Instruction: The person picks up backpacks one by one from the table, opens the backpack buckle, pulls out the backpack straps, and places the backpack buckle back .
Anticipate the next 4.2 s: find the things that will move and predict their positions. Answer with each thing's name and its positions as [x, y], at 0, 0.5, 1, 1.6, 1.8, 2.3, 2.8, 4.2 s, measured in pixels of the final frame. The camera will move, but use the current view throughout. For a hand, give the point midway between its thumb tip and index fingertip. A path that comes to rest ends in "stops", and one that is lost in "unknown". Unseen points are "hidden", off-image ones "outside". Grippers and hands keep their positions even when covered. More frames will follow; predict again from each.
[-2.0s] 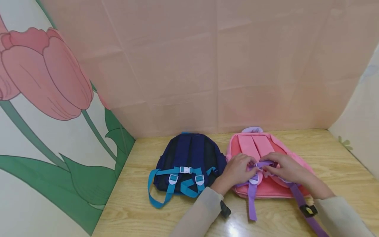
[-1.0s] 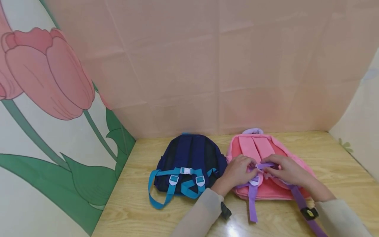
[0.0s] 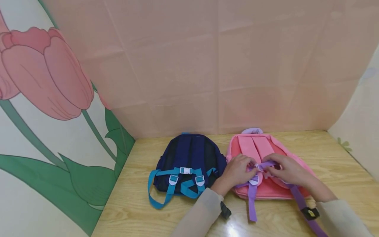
right hand: [272, 166] [275, 167] [274, 170] [266, 168] [267, 168] [267, 168] [269, 169] [282, 173]

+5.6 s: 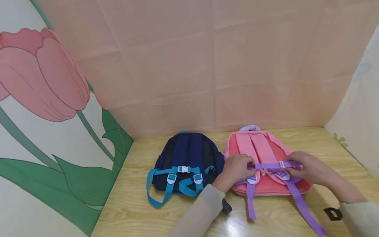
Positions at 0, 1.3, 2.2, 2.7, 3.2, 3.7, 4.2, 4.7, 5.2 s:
purple chest strap with buckle on pink backpack: [275, 165] [280, 165] [284, 166] [284, 166] [284, 167] [284, 168] [280, 171] stops
left hand: [263, 170] [266, 170] [267, 170] [267, 170] [267, 170] [265, 167] [250, 162] [221, 162] [200, 165]
right hand: [292, 169] [303, 167] [306, 168] [307, 169] [307, 169] [307, 163] [286, 156] [262, 156] [239, 157]

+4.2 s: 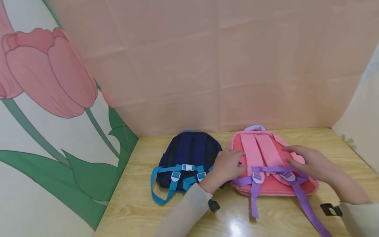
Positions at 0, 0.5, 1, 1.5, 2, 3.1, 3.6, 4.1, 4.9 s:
left hand: [254, 161] [225, 161] [203, 164] [194, 165] [192, 166] [192, 167] [192, 166] stops
right hand: [291, 157] [266, 156] [243, 156] [224, 156] [210, 161] [197, 168] stops

